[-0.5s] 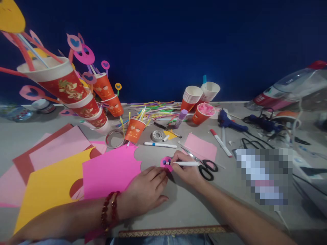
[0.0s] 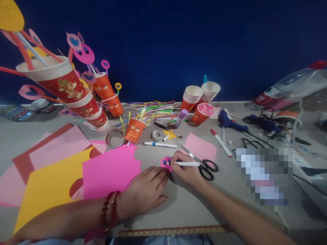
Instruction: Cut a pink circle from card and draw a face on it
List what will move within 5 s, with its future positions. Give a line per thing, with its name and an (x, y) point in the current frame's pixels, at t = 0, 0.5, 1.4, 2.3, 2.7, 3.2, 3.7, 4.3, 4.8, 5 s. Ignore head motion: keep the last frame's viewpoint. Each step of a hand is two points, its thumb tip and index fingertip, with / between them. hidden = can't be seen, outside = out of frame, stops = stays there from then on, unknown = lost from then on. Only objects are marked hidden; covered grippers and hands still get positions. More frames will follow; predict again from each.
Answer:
white marker with black tip: (184, 163) (185, 163) (185, 163) (186, 164) (184, 164) (185, 164) (185, 163) (185, 163) (191, 160) (190, 161)
right hand: (173, 163)/(175, 168) (174, 163)/(175, 167) (174, 163)/(174, 167) (174, 163)/(175, 167) (174, 163)/(174, 168) (174, 163)/(175, 168) (174, 163)/(174, 168) (174, 163)/(175, 167) (179, 160)/(181, 163) (179, 161)/(181, 165)

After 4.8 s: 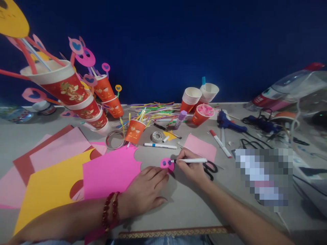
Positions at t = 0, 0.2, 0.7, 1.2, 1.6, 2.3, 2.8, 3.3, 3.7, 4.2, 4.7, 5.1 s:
left hand: (167, 201)/(169, 177) (167, 203)/(169, 177) (169, 205)/(171, 177) stops

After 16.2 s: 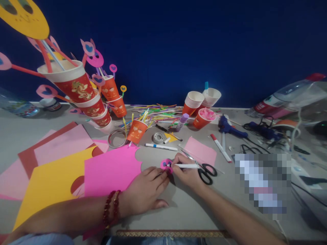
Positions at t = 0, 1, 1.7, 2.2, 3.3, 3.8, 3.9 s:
white marker with black tip: (184, 166) (193, 159) (208, 156) (212, 154) (211, 164) (176, 136) (174, 136)
white marker cap: (168, 140) (168, 140) (168, 140) hidden (183, 163) (162, 129) (160, 129)
left hand: (169, 208)/(171, 178) (168, 206)/(170, 178) (159, 147)/(159, 147) (174, 142)/(172, 141) (185, 166)/(183, 168) (161, 131)/(162, 133) (159, 128)/(161, 129)
right hand: (174, 165)/(175, 169) (180, 156)/(181, 158) (199, 150)/(195, 150) (202, 149)/(201, 153) (200, 161)/(203, 167) (197, 154)/(191, 151) (196, 154)/(191, 153)

